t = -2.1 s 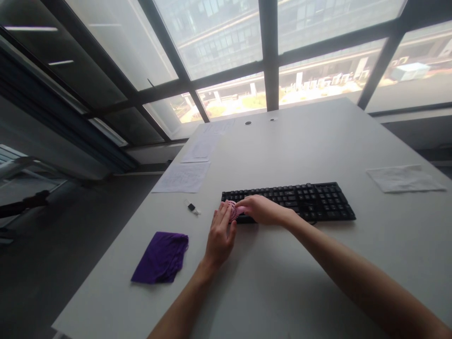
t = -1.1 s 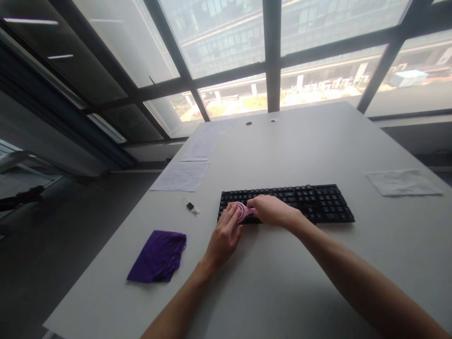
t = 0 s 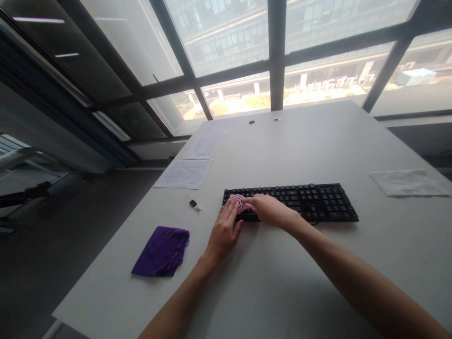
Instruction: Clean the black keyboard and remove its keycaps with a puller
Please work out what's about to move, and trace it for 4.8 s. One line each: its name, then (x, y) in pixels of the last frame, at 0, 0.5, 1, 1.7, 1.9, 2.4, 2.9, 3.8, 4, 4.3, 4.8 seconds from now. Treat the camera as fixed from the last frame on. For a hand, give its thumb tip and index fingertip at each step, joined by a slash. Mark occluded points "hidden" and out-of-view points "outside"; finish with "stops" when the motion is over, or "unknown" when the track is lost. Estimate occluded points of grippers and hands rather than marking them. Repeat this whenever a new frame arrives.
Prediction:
pink round spiral brush: (237, 203) (239, 203) (240, 202) (239, 196) (239, 196) (238, 196) (241, 195) (247, 192) stops
right hand: (254, 208)/(242, 202) (255, 208)/(245, 205) (256, 208)/(248, 206) (259, 204)/(245, 199) (257, 207)/(245, 201) (257, 208)/(243, 199) (260, 205)/(247, 198) (264, 204)/(256, 200) (264, 203)/(256, 200) (262, 202)/(254, 198) (262, 206)/(252, 199)

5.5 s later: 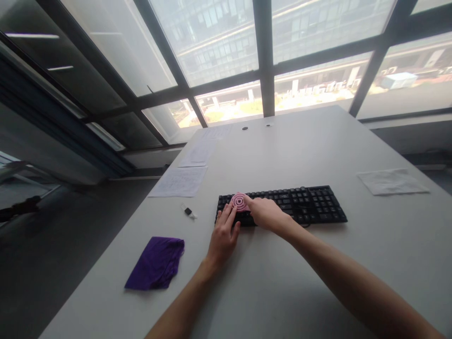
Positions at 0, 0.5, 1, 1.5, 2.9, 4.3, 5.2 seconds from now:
pink round spiral brush: (239, 202) (241, 205) (242, 205) (243, 209) (244, 206) (244, 205) (250, 195)
left hand: (238, 222)/(238, 205) (239, 224)/(239, 207) (237, 223)/(239, 207) (230, 224)/(241, 212) (240, 226)/(248, 210) (240, 224)/(247, 209) (249, 211)/(252, 197)
right hand: (253, 213)/(243, 199) (252, 223)/(243, 208) (251, 222)/(241, 204) (252, 230)/(241, 210) (259, 208)/(250, 204) (255, 207)/(250, 203) (261, 203)/(254, 196)

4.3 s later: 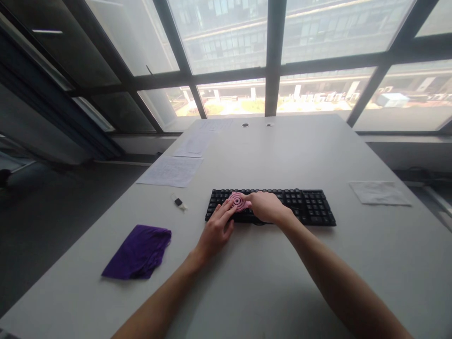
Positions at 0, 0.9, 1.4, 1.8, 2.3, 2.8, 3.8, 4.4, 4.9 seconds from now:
pink round spiral brush: (237, 201) (245, 192) (247, 195) (249, 196) (249, 198) (248, 195) (250, 197) (251, 197) (249, 204)
left hand: (231, 220)/(240, 205) (242, 208)/(247, 194) (244, 208)/(249, 194) (248, 211)/(252, 197) (247, 209)/(253, 201) (246, 209)/(252, 196) (244, 210)/(253, 197) (245, 209)/(253, 197) (246, 210)/(252, 205)
right hand: (248, 204)/(243, 200) (254, 201)/(248, 193) (256, 205)/(250, 197) (258, 209)/(251, 198) (255, 217)/(251, 198) (253, 214)/(250, 194) (253, 217)/(253, 196) (252, 215)/(254, 195) (248, 228)/(251, 203)

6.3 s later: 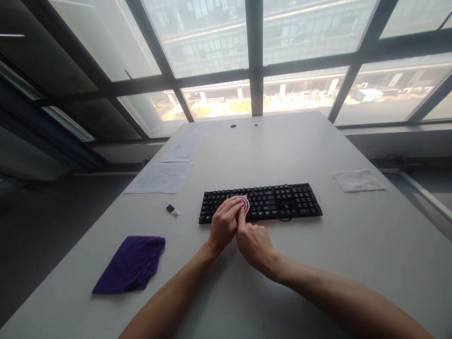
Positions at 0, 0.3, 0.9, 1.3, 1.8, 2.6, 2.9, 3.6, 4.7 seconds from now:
pink round spiral brush: (241, 204) (242, 202) (243, 202) (243, 199) (246, 195) (245, 193) (248, 190) (253, 191) (269, 204)
left hand: (238, 209)/(247, 204) (238, 209)/(246, 201) (240, 209)/(247, 201) (237, 209)/(245, 199) (234, 210)/(245, 196) (233, 210)/(245, 197) (232, 210)/(244, 195) (233, 210)/(246, 197) (242, 217)/(255, 210)
right hand: (247, 230)/(242, 204) (248, 226)/(242, 201) (249, 226)/(243, 201) (248, 223)/(244, 199) (250, 215)/(249, 192) (248, 210)/(247, 189) (250, 209)/(250, 187) (255, 210)/(258, 188) (276, 226)/(273, 206)

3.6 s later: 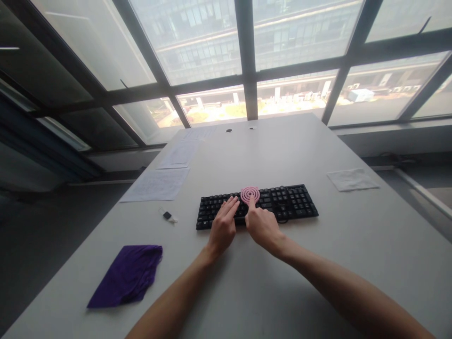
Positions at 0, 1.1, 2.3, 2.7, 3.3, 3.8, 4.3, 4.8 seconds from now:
pink round spiral brush: (250, 195) (266, 207) (248, 209) (250, 208) (249, 208) (250, 208) (253, 206) (254, 207)
left hand: (231, 215)/(243, 201) (239, 221)/(252, 213) (243, 220)/(250, 208) (242, 220)/(253, 210) (240, 219)/(252, 208) (240, 219)/(252, 208) (242, 221)/(254, 208) (243, 221)/(256, 208)
right hand: (252, 214)/(254, 192) (274, 229)/(270, 209) (256, 230)/(251, 208) (255, 231)/(252, 207) (255, 231)/(251, 208) (253, 232)/(251, 208) (257, 231)/(255, 207) (258, 231)/(256, 207)

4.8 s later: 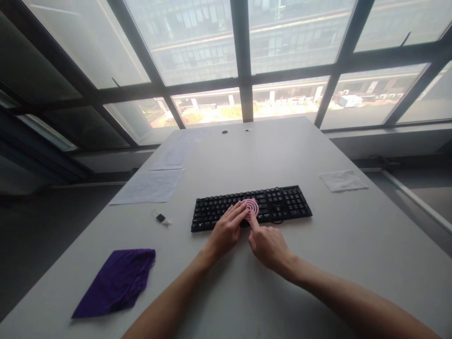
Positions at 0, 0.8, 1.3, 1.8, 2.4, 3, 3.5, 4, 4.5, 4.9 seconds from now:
pink round spiral brush: (250, 208) (258, 205) (260, 209) (259, 203) (259, 200) (260, 196) (276, 193) (277, 190) stops
left hand: (238, 222)/(252, 209) (252, 216)/(262, 206) (254, 220)/(265, 209) (254, 217)/(263, 203) (255, 212)/(262, 198) (257, 210)/(263, 195) (255, 217)/(267, 202) stops
right hand: (254, 232)/(252, 208) (258, 229)/(260, 206) (260, 233)/(263, 208) (260, 228)/(263, 203) (260, 220)/(261, 197) (263, 217)/(264, 192) (275, 212)/(280, 189) (277, 209)/(282, 187) stops

